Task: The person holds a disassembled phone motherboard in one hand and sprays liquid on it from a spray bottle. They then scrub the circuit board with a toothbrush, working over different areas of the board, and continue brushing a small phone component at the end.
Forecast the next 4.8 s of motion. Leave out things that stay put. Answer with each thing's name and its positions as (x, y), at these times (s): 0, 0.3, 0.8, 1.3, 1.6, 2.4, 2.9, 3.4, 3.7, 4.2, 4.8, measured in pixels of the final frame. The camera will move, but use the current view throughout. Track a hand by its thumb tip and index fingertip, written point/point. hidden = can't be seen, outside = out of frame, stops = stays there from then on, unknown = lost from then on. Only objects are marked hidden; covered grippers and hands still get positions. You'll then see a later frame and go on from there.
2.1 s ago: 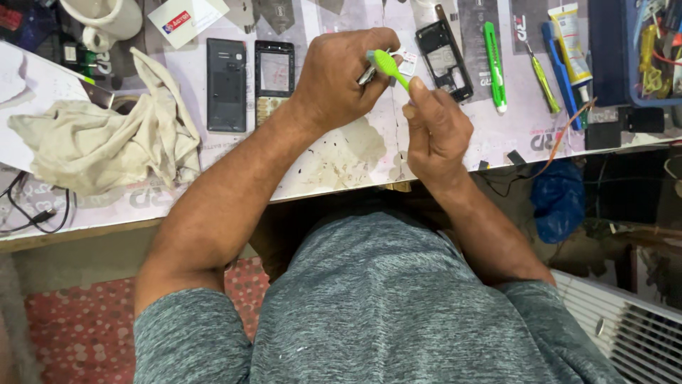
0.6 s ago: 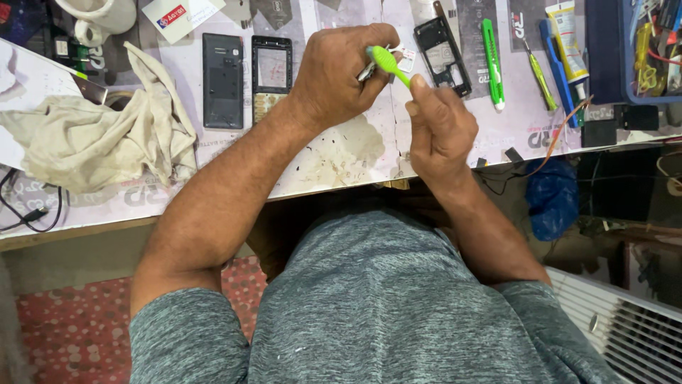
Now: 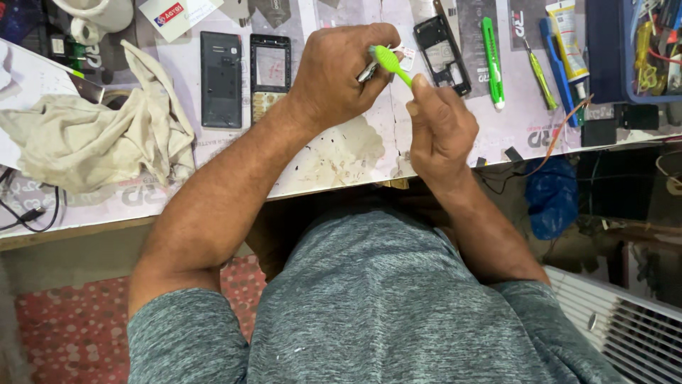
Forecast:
green toothbrush: (402, 74) (400, 73) (399, 75) (403, 89) (401, 91) (404, 91) (405, 92) (404, 92) (425, 86) (403, 88) (404, 82)
phone motherboard: (370, 68) (369, 68) (368, 67) (380, 76) (381, 76) (383, 77) (383, 78) (381, 79) (379, 73) (372, 67) (373, 68)
left hand: (395, 63)/(395, 41) (394, 65)/(395, 40) (393, 63)/(394, 42) (404, 77)/(397, 53) (407, 71)/(398, 53) (407, 87)/(399, 51) (407, 84)/(399, 52) (404, 90)/(397, 52) (402, 67)/(396, 48) (398, 63)/(389, 45) (397, 65)/(392, 45)
right hand: (414, 101)/(420, 79) (411, 102)/(417, 79) (402, 100)/(412, 76) (401, 108)/(418, 87) (400, 110)/(411, 87) (405, 109)/(418, 80) (405, 110)/(415, 80) (404, 111)/(417, 81) (416, 109)/(432, 83) stops

